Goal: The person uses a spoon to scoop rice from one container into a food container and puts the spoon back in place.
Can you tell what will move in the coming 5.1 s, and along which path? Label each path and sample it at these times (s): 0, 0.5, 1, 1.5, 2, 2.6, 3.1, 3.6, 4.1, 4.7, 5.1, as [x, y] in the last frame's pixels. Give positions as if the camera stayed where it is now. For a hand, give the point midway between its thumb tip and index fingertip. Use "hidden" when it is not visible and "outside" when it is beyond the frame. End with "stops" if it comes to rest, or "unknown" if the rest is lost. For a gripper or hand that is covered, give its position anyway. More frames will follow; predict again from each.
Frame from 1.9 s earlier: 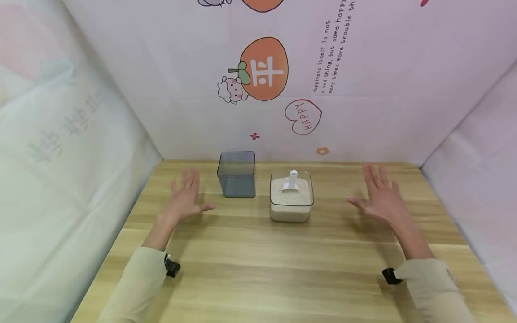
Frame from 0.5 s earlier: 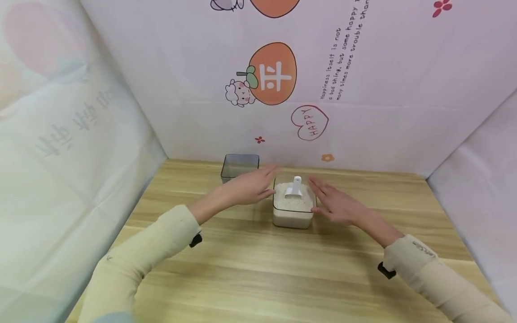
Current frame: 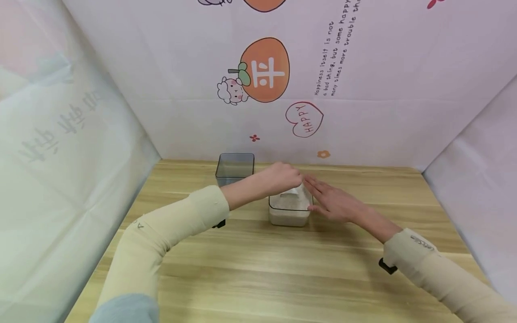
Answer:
white plastic scoop spoon: [292, 191] [288, 190] [285, 189] [275, 189] [276, 194] [277, 194] [276, 189] [270, 183] [259, 179] [240, 172] [227, 167]
left hand: [299, 182] [300, 185] [289, 181] [271, 188] [268, 196] [268, 201] [267, 200] [262, 196] [250, 192] [234, 186] [222, 180]

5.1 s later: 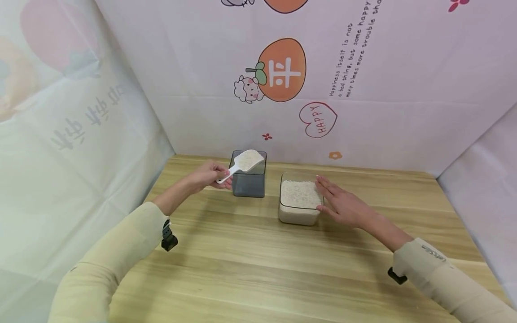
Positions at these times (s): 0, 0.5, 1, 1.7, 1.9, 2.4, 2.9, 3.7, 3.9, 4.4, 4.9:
left hand: [235, 177] [230, 173] [228, 172] [228, 170] [228, 170] [227, 170] [227, 169] [225, 169] [227, 167] stops

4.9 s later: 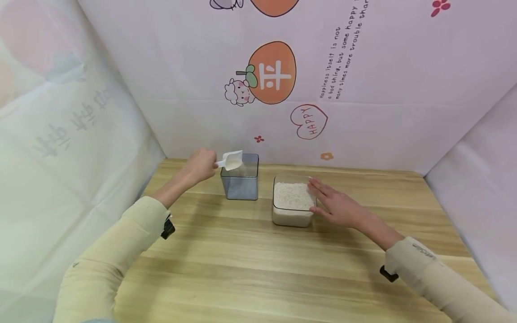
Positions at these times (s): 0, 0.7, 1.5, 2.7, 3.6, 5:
white plastic scoop spoon: [227, 162] [230, 162] [232, 164] [276, 178] [288, 188] [282, 196]
left hand: [219, 167] [219, 169] [221, 171] [267, 180] [286, 185] [274, 199]

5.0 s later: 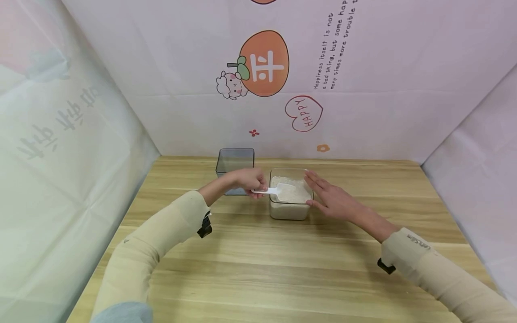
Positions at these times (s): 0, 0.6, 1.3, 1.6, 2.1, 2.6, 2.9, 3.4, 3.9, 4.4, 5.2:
white plastic scoop spoon: [278, 191] [279, 191] [279, 191] [278, 188] [272, 183] [258, 177] [246, 174] [232, 169] [223, 164] stops
left hand: [270, 194] [269, 196] [269, 196] [268, 196] [262, 191] [248, 187] [237, 186] [224, 181] [217, 176] [216, 172] [217, 171]

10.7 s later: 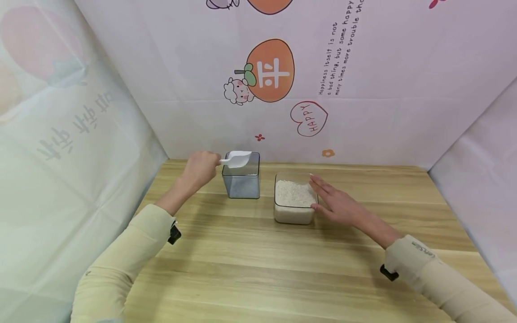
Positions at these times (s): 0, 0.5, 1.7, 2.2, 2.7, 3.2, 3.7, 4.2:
white plastic scoop spoon: [232, 161] [245, 161] [286, 174] [290, 180] [285, 185] [282, 190] [283, 196] [285, 196]
left hand: [223, 164] [235, 167] [278, 179] [282, 179] [280, 180] [278, 191] [277, 197] [277, 201]

